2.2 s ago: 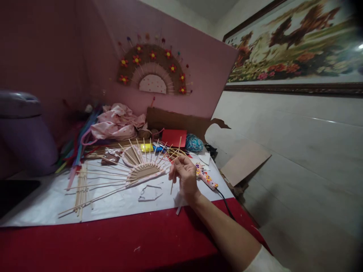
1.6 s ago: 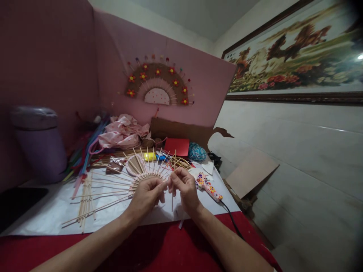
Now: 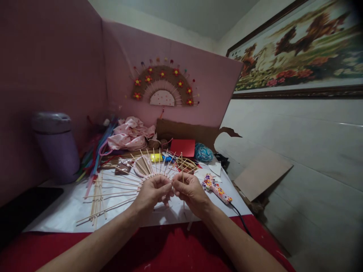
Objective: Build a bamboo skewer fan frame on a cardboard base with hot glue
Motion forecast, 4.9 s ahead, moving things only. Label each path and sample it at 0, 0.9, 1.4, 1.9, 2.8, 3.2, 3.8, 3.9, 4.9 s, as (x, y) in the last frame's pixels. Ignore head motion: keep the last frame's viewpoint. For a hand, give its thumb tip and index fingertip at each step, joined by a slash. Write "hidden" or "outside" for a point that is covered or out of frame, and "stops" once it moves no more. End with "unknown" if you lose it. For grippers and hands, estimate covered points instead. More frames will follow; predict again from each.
thin bamboo skewer: (177, 184) (179, 183) (181, 181) (179, 182) (175, 185) (175, 186) (179, 181) (177, 182) (182, 171)
left hand: (175, 182)/(171, 188) (176, 185)/(171, 188) (176, 184)/(170, 187) (174, 187)/(171, 188) (171, 190)/(172, 191) (173, 193)/(171, 194) (169, 178)/(167, 190) (168, 176)/(168, 181) (146, 159)/(146, 167)
right hand: (174, 180)/(175, 183) (169, 184)/(173, 182) (174, 179)/(174, 181) (172, 181)/(173, 183) (167, 191)/(173, 188) (166, 189)/(173, 188) (177, 171)/(173, 180) (175, 173)/(173, 183) (183, 174)/(178, 174)

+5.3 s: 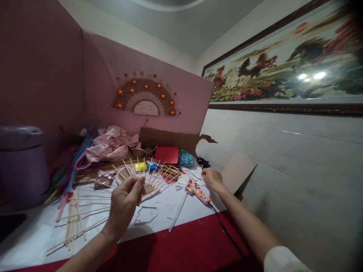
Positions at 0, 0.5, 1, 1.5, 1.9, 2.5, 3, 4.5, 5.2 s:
skewer fan frame with cardboard base: (145, 188) (145, 188) (145, 188) (141, 185) (148, 174) (149, 173) (149, 170) (146, 168) (141, 168)
left hand: (145, 179)/(144, 190) (172, 214)/(169, 226) (173, 223)/(171, 229) (171, 215)/(168, 221) (157, 187)/(158, 188) (151, 183)/(158, 184) (151, 183)/(158, 184) (147, 178)/(150, 184) (148, 177)/(151, 183)
right hand: (205, 175)/(202, 177) (184, 168)/(181, 169) (163, 185)/(163, 185) (160, 180)/(165, 181) (170, 177)/(174, 179) (165, 184)/(164, 190) (166, 183)/(164, 187) (160, 189)/(160, 195) (161, 184)/(157, 193)

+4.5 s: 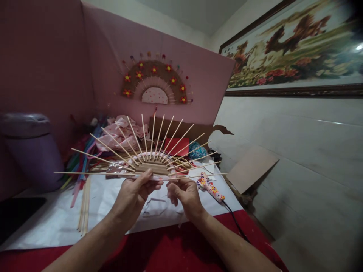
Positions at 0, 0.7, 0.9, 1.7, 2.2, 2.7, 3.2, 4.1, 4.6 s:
right hand: (168, 184)/(168, 189) (170, 179)/(165, 187) (168, 180)/(166, 189) (171, 178)/(166, 184) (164, 181)/(163, 197) (162, 183)/(161, 196) (160, 188)/(159, 195) (166, 189)/(170, 195) (172, 196)/(166, 199)

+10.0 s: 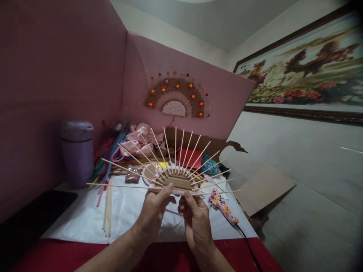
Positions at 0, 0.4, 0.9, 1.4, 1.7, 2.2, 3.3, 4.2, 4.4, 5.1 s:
skewer fan frame with cardboard base: (175, 176) (181, 178) (180, 179) (179, 180) (175, 182) (173, 176) (201, 162) (201, 167) (201, 167) (172, 171)
floral hot glue gun: (221, 206) (221, 206) (221, 206) (221, 206) (221, 206) (221, 206) (220, 201) (248, 198) (271, 208) (223, 200)
left hand: (174, 184)/(177, 188) (178, 185)/(183, 186) (181, 187)/(184, 187) (180, 190)/(184, 192) (180, 188)/(183, 204) (178, 187)/(183, 198) (208, 168)/(207, 171) (209, 172)/(203, 171) (209, 171)/(203, 171) (181, 178)/(183, 184)
right hand: (186, 192)/(184, 194) (189, 192)/(186, 203) (188, 192)/(185, 203) (186, 195)/(182, 207) (183, 194)/(179, 209) (184, 188)/(179, 199) (223, 210)/(221, 200) (253, 207)/(247, 202) (274, 215)/(266, 211) (222, 211)/(214, 219)

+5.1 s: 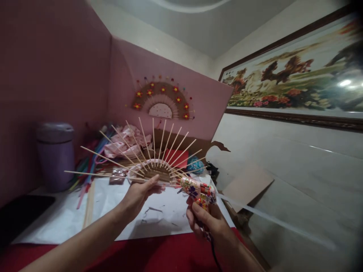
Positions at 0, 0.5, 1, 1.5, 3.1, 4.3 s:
skewer fan frame with cardboard base: (153, 169) (144, 177) (137, 171) (141, 177) (146, 182) (148, 181)
floral hot glue gun: (197, 193) (172, 185) (175, 189) (173, 185) hidden (160, 188)
left hand: (161, 176)/(163, 181) (148, 188)/(155, 192) (140, 180)/(146, 182) (146, 185)/(153, 186) (155, 195)/(160, 190) (156, 197)/(163, 190)
right hand: (193, 201)/(188, 210) (165, 192)/(163, 210) (166, 197)/(168, 216) (165, 192)/(169, 212) unknown

